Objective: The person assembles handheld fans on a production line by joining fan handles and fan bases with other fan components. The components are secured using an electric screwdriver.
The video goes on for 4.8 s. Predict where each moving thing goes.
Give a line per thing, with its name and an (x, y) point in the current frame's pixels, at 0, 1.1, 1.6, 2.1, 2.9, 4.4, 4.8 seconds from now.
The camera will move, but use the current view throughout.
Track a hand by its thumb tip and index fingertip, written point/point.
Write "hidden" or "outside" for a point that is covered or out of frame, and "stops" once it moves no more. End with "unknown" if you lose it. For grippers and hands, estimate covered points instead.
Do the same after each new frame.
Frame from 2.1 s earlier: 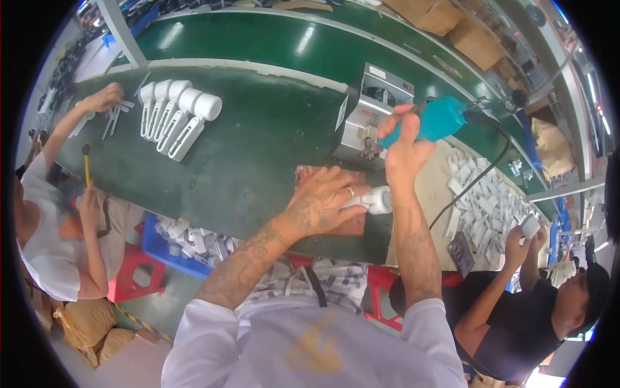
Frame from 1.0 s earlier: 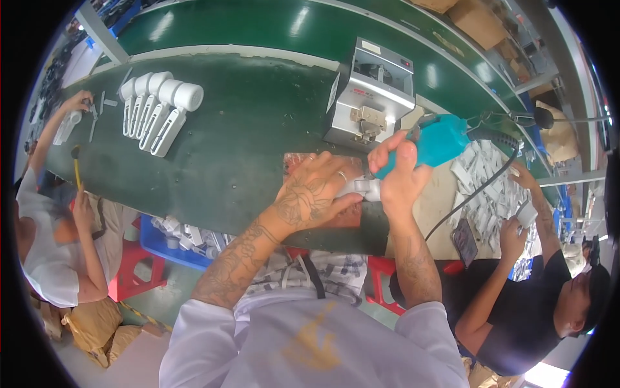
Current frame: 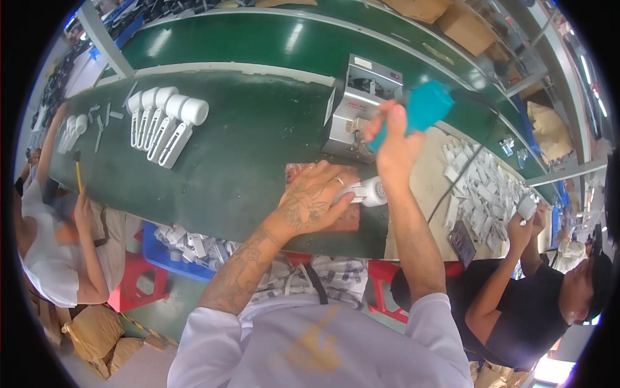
teal electric screwdriver: (417, 113) (427, 175) (462, 211) (414, 165) (387, 181) (386, 171) (393, 180)
white handheld fan: (358, 193) (355, 193) (354, 212) (220, 142) (200, 123) (201, 128) (201, 128)
left hand: (348, 195)/(353, 178) (347, 199)/(354, 179) (334, 223)/(340, 208) (216, 160)/(207, 148) (197, 137)/(187, 126) (239, 144)/(238, 127) (307, 144)/(304, 128)
right hand: (394, 105)/(384, 109) (410, 172)/(393, 170) (457, 209)/(438, 192) (392, 165)/(392, 157) (364, 181)/(372, 172) (368, 179)/(381, 161) (379, 193)/(388, 174)

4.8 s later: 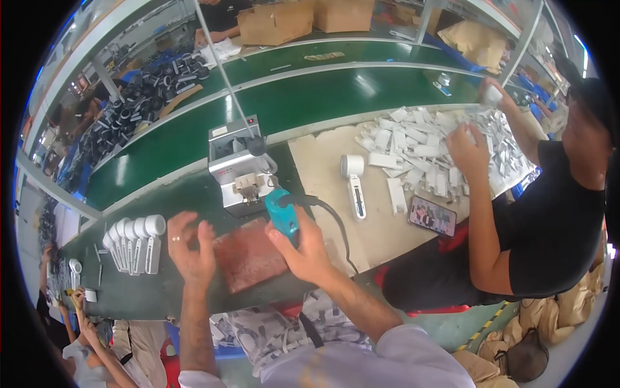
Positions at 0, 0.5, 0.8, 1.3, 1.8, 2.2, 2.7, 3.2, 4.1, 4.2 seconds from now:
teal electric screwdriver: (282, 213) (354, 245) (380, 248) (279, 153) (248, 147) (260, 168) (264, 169) (248, 144) (274, 187) (275, 186)
white handheld fan: (355, 184) (357, 178) (338, 207) (265, 238) (262, 234) stops
left hand: (203, 225)/(194, 215) (361, 189)/(349, 182) (338, 219)/(332, 208) (272, 247)/(262, 228) (271, 243)/(263, 222) (270, 243)/(260, 220) stops
right hand: (272, 233)/(277, 211) (335, 264)/(337, 247) (366, 263)/(362, 231) (254, 163)/(254, 156) (230, 155)/(234, 163) (240, 176)/(245, 178) (245, 177)/(251, 190) (228, 150)/(233, 154) (251, 197)/(260, 198) (251, 198)/(260, 201)

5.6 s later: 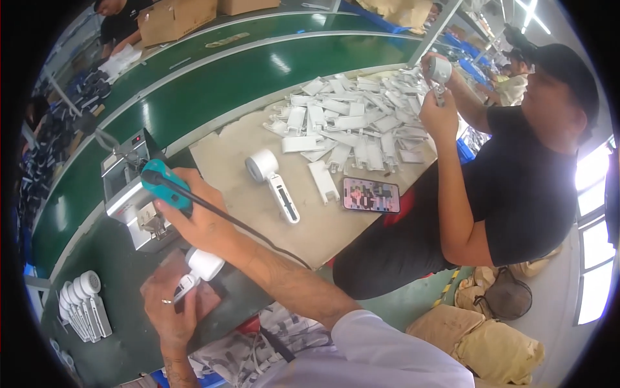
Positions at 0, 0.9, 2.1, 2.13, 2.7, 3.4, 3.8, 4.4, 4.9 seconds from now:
teal electric screwdriver: (167, 186) (171, 192) (206, 179) (206, 179) (220, 179) (247, 218) (326, 255) (191, 199) (131, 181)
white handheld fan: (194, 275) (97, 291) (96, 290) (96, 290) (94, 290) (82, 299) stops
white handheld fan: (274, 184) (274, 184) (274, 184) (274, 184) (274, 184) (274, 184) (272, 178) (199, 266) (189, 260)
left hand: (190, 291)/(179, 275) (100, 296)/(90, 291) (104, 300)/(97, 304) (104, 300)/(97, 304) (101, 289)/(77, 282) (157, 247)/(140, 230) (295, 187)/(272, 183) (197, 271)/(187, 258) (197, 269)/(179, 249)
right hand: (164, 203)/(173, 176) (165, 208)/(170, 181) (185, 190)/(194, 167) (185, 191)/(194, 168) (200, 188)/(207, 166) (223, 236)/(223, 221) (290, 273)/(297, 237) (176, 218)/(172, 198) (114, 201)/(129, 195)

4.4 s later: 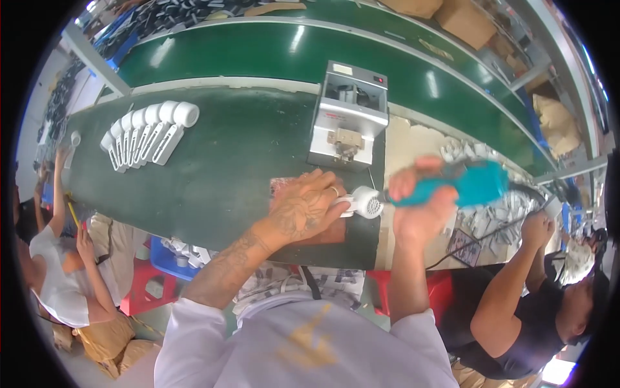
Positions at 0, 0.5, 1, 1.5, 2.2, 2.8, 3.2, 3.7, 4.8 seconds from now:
teal electric screwdriver: (455, 187) (398, 118) (401, 119) (408, 141) (405, 170) (400, 174) (411, 176) (403, 162) (398, 119)
white handheld fan: (353, 204) (346, 193) (346, 193) (342, 195) (339, 199) (338, 201) (340, 200) (342, 199) (345, 198)
left hand: (346, 206)/(343, 190) (344, 203)/(342, 178) (343, 206)/(341, 179) (340, 205)/(337, 179) (333, 202)/(333, 191) (329, 201)/(330, 191) (332, 207)/(331, 189) (335, 209)/(337, 185) (333, 203)/(336, 188)
right hand: (455, 195)/(417, 161) (374, 116)/(363, 115) (374, 119)/(366, 110) (383, 137)/(368, 132) (403, 177)/(369, 147) (390, 187)/(362, 151) (396, 185)/(373, 149) (375, 165)/(367, 148) (371, 116)/(364, 116)

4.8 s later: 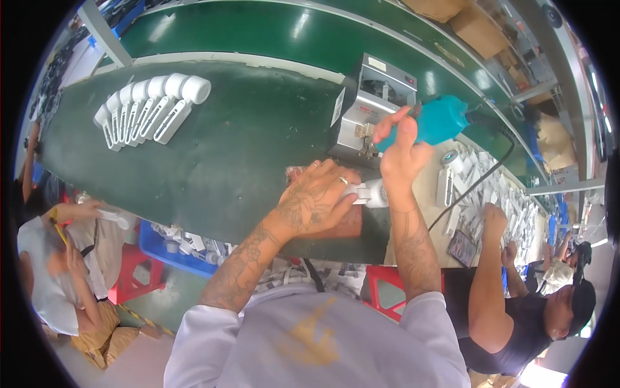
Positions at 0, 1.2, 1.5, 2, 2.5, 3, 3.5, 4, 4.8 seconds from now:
teal electric screwdriver: (429, 124) (415, 175) (480, 162) (430, 140) (432, 146) (404, 153) (401, 175) (415, 170) (398, 157)
white handheld fan: (362, 194) (350, 192) (363, 209) (198, 142) (198, 116) stops
left hand: (351, 198)/(353, 183) (346, 199)/(353, 181) (342, 222)/(357, 210) (197, 160)/(190, 141) (250, 99)/(245, 81) (270, 94)/(268, 86) (287, 103)/(284, 98) (281, 124)/(290, 108) (263, 105)/(263, 95)
right hand: (407, 118)/(395, 115) (398, 181)/(383, 170) (470, 148)/(454, 139) (417, 144)/(432, 136) (414, 156)/(429, 144) (439, 159)/(420, 142) (403, 143)/(403, 138) (395, 152)/(406, 141) (369, 164)/(387, 145)

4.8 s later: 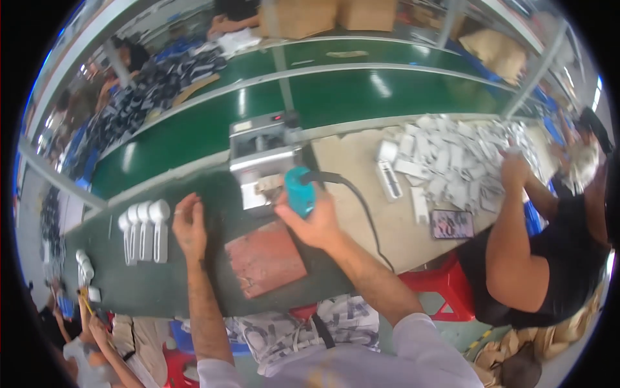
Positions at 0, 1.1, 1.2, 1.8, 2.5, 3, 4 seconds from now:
teal electric screwdriver: (299, 191) (395, 253) (397, 251) (383, 222) (276, 153) (301, 182) (283, 156)
white handheld fan: (388, 170) (379, 166) (380, 168) (299, 242) stops
left hand: (197, 204)/(194, 196) (382, 178)/(370, 170) (380, 180)/(371, 171) (294, 251)/(289, 239) (290, 246)/(289, 238) stops
right hand: (278, 212)/(287, 187) (370, 263)/(377, 246) (373, 261)/(379, 243) (386, 228)/(352, 218) (259, 159)/(264, 161) (276, 190)/(278, 188) (262, 159)/(265, 158)

